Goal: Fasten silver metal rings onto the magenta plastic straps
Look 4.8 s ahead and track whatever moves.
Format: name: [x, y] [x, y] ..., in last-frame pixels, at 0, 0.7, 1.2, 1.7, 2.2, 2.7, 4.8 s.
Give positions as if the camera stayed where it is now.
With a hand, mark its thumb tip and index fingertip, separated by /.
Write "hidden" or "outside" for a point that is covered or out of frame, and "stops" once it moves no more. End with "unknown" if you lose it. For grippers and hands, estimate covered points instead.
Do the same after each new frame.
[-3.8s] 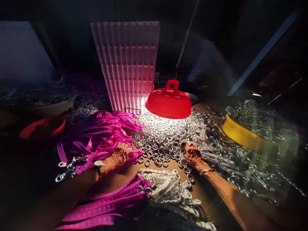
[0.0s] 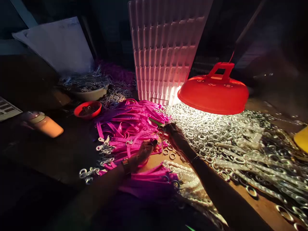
magenta strap with metal clip: [129, 153] [129, 151] [128, 154] [127, 164] [125, 190] [122, 187] [131, 184]
white braided cord with silver rings: hidden hidden hidden [168, 193] [168, 204] [161, 196] [189, 192]
left hand: [158, 141]/[157, 147] [159, 141]/[152, 148] [159, 151]/[157, 154] [167, 185]/[160, 195] [169, 214]/outside [167, 205]/[156, 209] [143, 135]/[142, 133]
right hand: [167, 125]/[167, 128] [164, 139]/[165, 145] [160, 140]/[162, 144] [169, 210]/[163, 189] [166, 229]/[160, 205] [166, 213]/[162, 207] [227, 171]/[214, 161]

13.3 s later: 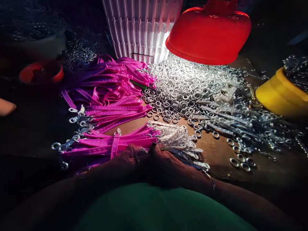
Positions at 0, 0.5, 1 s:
white braided cord with silver rings: [150, 153] [159, 152] [167, 151]

